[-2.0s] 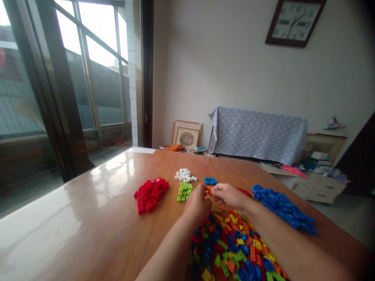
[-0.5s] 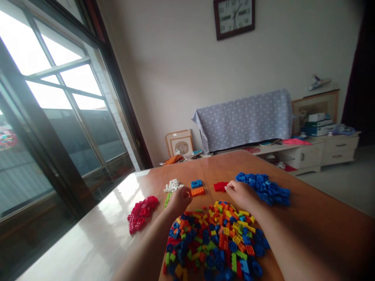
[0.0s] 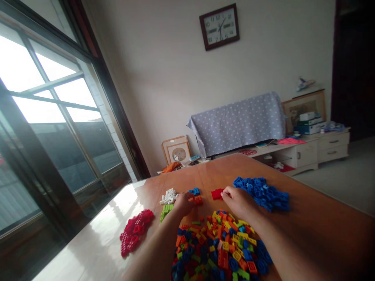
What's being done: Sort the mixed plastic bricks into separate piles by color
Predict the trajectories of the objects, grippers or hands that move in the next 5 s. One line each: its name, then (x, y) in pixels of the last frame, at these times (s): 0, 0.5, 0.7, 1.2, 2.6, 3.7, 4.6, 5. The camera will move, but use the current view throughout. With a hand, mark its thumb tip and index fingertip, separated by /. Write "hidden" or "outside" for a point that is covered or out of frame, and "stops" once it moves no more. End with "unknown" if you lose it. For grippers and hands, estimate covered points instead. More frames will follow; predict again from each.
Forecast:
lime green brick: (196, 222) (196, 222) (196, 222) hidden (158, 215) (162, 212) (160, 218) (160, 218)
left hand: (194, 205)/(194, 198) (195, 205)/(195, 197) (194, 206)/(194, 197) (196, 226)/(198, 225) (159, 214)/(157, 215) (163, 211)/(163, 211) (192, 231)/(196, 227) (194, 231)/(197, 233)
right hand: (224, 194)/(226, 200) (224, 193)/(225, 199) (223, 195)/(225, 200) (221, 200)/(225, 206) (220, 203)/(226, 210) (219, 205)/(224, 211) (219, 207)/(223, 212) (221, 198)/(224, 203)

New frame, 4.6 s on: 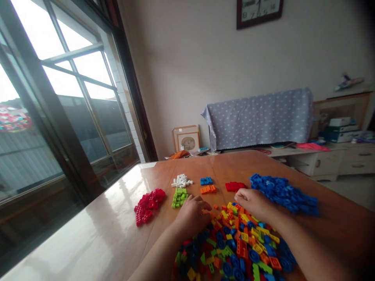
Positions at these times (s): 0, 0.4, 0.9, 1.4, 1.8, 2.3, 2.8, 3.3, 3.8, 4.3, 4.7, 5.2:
left hand: (209, 215)/(212, 212) (210, 216)/(213, 218) (204, 203)/(206, 206) (203, 206)/(205, 209) (209, 208)/(209, 213) (209, 207)/(211, 213) (208, 205)/(210, 212) (207, 206)/(210, 213) stops
right hand: (237, 198)/(239, 203) (240, 190)/(241, 195) (252, 178)/(250, 182) (241, 188)/(237, 190) (224, 211)/(220, 201) (219, 214)/(209, 206) (234, 183)/(228, 186) (235, 185)/(232, 191) (236, 186)/(231, 189) (235, 187)/(230, 191) (235, 191)/(230, 194) (223, 200)/(218, 197)

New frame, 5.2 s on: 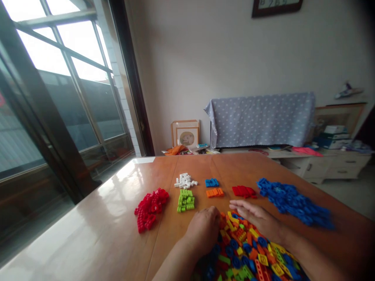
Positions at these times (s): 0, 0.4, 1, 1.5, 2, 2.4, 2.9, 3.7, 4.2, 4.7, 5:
narrow yellow brick: hidden hidden (229, 215) (265, 198) (268, 209) (263, 206) (266, 209) stops
narrow yellow brick: hidden hidden hidden (269, 230) (269, 230) (269, 230) (270, 230) (268, 208) (269, 209) stops
left hand: (220, 218)/(220, 222) (220, 220)/(221, 222) (229, 222)/(230, 219) (221, 213)/(220, 210) (220, 212)/(220, 213) (222, 215)/(222, 217) (221, 214)/(221, 216) (222, 215)/(222, 217) (223, 216)/(222, 218) (222, 221)/(225, 220) (229, 235)/(238, 233)
right hand: (240, 210)/(231, 205) (236, 216)/(225, 205) (236, 220)/(232, 221) (271, 201)/(274, 207) (274, 206)/(274, 209) (267, 209)/(267, 209) (279, 231)/(274, 228) (273, 207)/(275, 210) (264, 207)/(268, 207) (256, 218)/(254, 218) (249, 236)/(245, 234)

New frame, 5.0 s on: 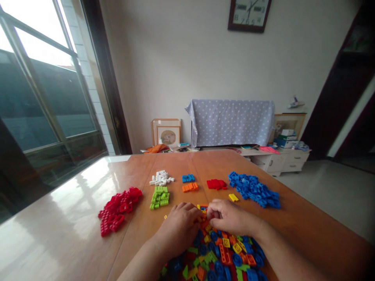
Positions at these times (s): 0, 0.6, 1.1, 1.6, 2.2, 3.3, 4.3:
orange brick: hidden hidden (203, 218) (204, 217) (186, 193) (191, 188) (190, 188)
left hand: (197, 224)/(205, 221) (196, 226)/(200, 225) (199, 226)/(202, 226) (201, 222)/(203, 222) (187, 195)/(186, 195) (188, 189)/(188, 188) (211, 220)/(212, 220)
right hand: (216, 223)/(213, 222) (214, 221)/(212, 224) (213, 223)/(213, 223) (208, 221)/(210, 221) (215, 201)/(216, 206) (218, 199)/(218, 203) (221, 209)/(218, 211)

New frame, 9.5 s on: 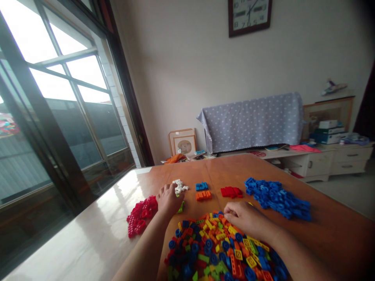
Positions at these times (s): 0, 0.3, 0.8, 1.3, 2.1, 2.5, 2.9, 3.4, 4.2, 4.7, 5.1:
left hand: (182, 194)/(177, 187) (184, 201)/(174, 186) (183, 201)/(173, 189) (173, 187)/(167, 185) (164, 214)/(167, 212) (167, 212)/(167, 204) (182, 214)/(184, 207) (184, 211)/(188, 209) (195, 237)/(202, 227) (190, 230)/(196, 231) (182, 222)/(189, 216)
right hand: (228, 216)/(229, 220) (228, 217)/(229, 221) (228, 217)/(229, 221) (228, 217)/(229, 220) (229, 216)/(232, 220) (227, 215)/(230, 219) (226, 214)/(229, 219) (229, 211)/(230, 215) (220, 229)/(216, 224) (224, 225)/(219, 229) (204, 218)/(203, 219)

